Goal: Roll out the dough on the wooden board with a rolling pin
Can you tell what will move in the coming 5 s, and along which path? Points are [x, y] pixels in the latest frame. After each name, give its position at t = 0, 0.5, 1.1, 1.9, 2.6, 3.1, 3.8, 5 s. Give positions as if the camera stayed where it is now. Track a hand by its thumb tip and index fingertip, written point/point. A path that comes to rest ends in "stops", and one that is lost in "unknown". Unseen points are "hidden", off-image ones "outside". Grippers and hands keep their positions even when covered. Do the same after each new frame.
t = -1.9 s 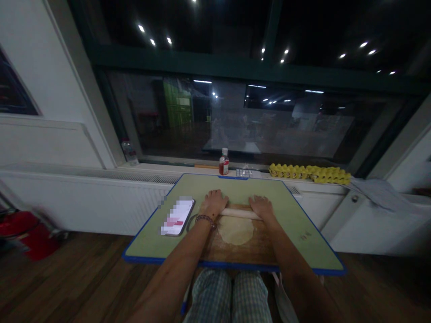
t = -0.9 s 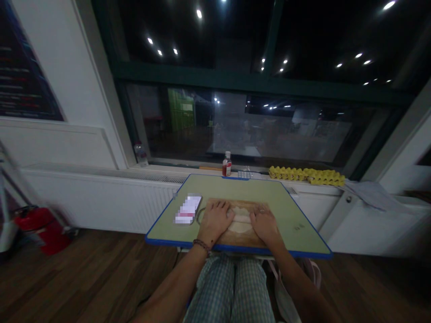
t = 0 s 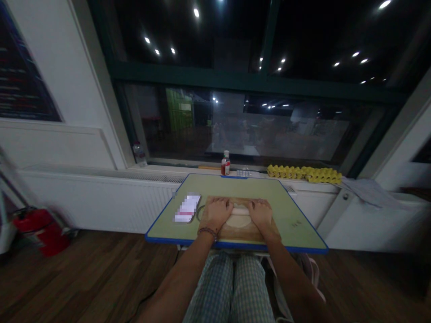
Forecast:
right hand: [251, 202]/[252, 204] [253, 202]/[254, 205] [250, 202]/[251, 206] [250, 201]/[250, 205] [249, 202]/[251, 205] [250, 202]/[251, 205] [250, 202]/[252, 206] [247, 198]/[246, 198]

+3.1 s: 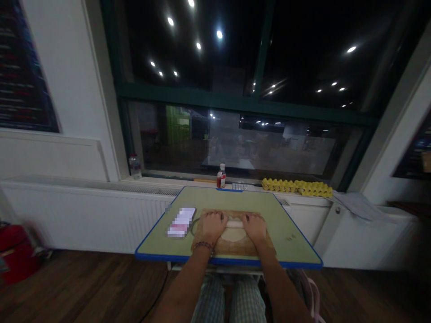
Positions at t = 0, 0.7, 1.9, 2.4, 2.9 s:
right hand: [245, 215]/[247, 219] [246, 216]/[248, 220] [243, 212]/[242, 211] stops

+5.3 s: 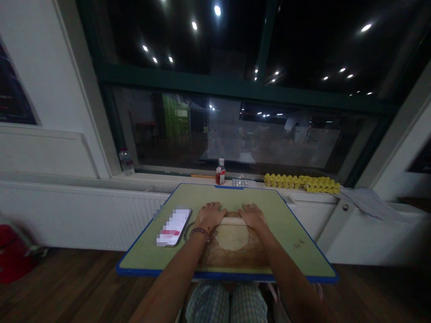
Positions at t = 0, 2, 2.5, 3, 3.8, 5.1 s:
wooden rolling pin: [233, 221] [231, 218] [233, 220] [234, 224] [234, 232] [236, 240]
left hand: [224, 211]/[222, 209] [222, 205]/[218, 203] [223, 211]/[222, 210] [223, 216]/[221, 217] [222, 229]/[221, 221] [223, 234]/[224, 224]
right hand: [241, 212]/[240, 211] [239, 206]/[241, 205] [239, 210]/[240, 210] [242, 217]/[242, 212] [245, 228]/[249, 216] [248, 237]/[246, 228]

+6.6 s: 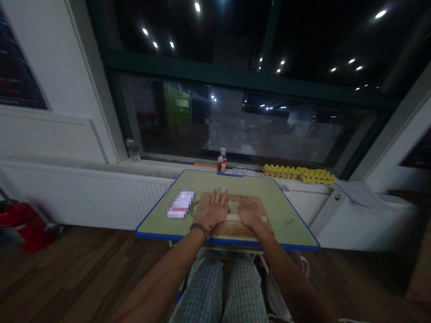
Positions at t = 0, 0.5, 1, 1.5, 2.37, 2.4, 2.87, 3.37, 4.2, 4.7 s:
left hand: [226, 205]/[226, 193] [226, 196]/[220, 190] [225, 196]/[222, 200] [226, 195]/[223, 199] [225, 192]/[223, 197] [225, 192]/[223, 197] [226, 190]/[224, 195] [226, 189]/[223, 194] [225, 196]/[223, 199] [226, 198]/[223, 200]

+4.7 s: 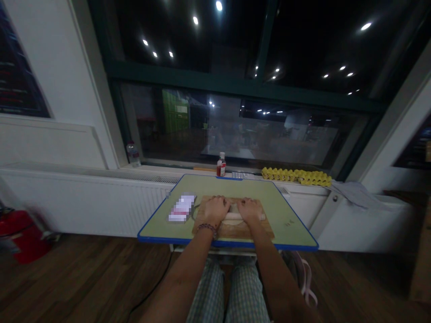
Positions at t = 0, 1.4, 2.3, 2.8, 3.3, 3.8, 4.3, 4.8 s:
left hand: [226, 201]/[223, 203] [227, 197]/[224, 202] [233, 197]/[228, 201] [233, 196]/[229, 200] [234, 195]/[229, 199] [232, 193]/[228, 197] [230, 192]/[227, 196] [227, 192]/[225, 196]
right hand: [240, 202]/[244, 204] [240, 199]/[243, 202] [240, 198]/[245, 200] [242, 195]/[245, 197] [243, 189]/[243, 191] [238, 186]/[237, 189] [236, 185]/[235, 188] [232, 198]/[233, 193]

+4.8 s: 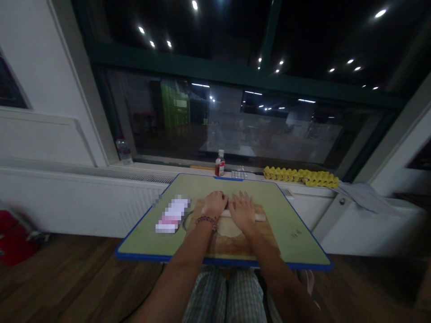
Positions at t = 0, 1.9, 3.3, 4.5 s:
left hand: [226, 196]/[223, 200] [226, 205]/[224, 206] [226, 214]/[224, 212] [226, 214]/[222, 216]

